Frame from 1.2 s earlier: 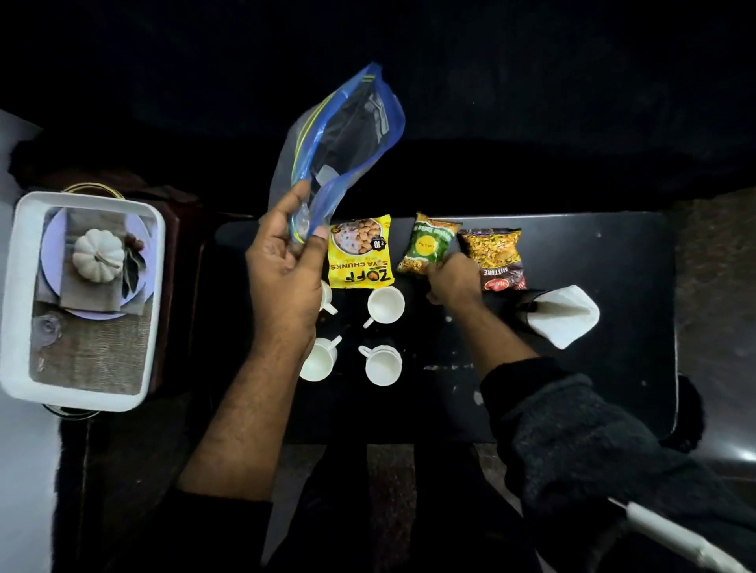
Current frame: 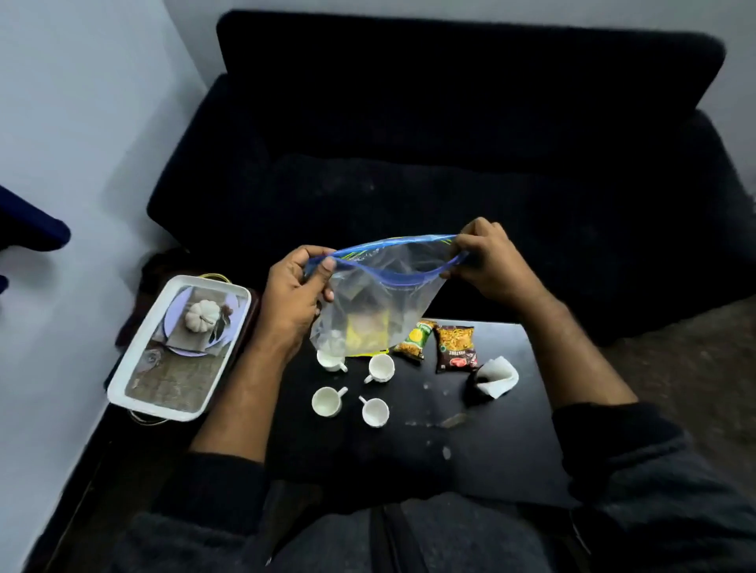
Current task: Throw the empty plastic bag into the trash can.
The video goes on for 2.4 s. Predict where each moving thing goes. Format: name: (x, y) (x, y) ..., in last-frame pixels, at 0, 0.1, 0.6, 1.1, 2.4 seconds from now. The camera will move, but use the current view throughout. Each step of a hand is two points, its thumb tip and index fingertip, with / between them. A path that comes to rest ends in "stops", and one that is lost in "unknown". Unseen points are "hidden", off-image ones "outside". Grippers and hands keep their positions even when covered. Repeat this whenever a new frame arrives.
clear zip bag with blue seal: (380, 289) (381, 294) (424, 330) (532, 421) outside
left hand: (329, 260)/(334, 258) (320, 251)/(327, 249) (342, 219)/(360, 235) (580, 329)/(554, 311) outside
right hand: (444, 276)/(449, 259) (455, 267)/(463, 258) (525, 248)/(529, 222) (592, 344)/(608, 336) outside

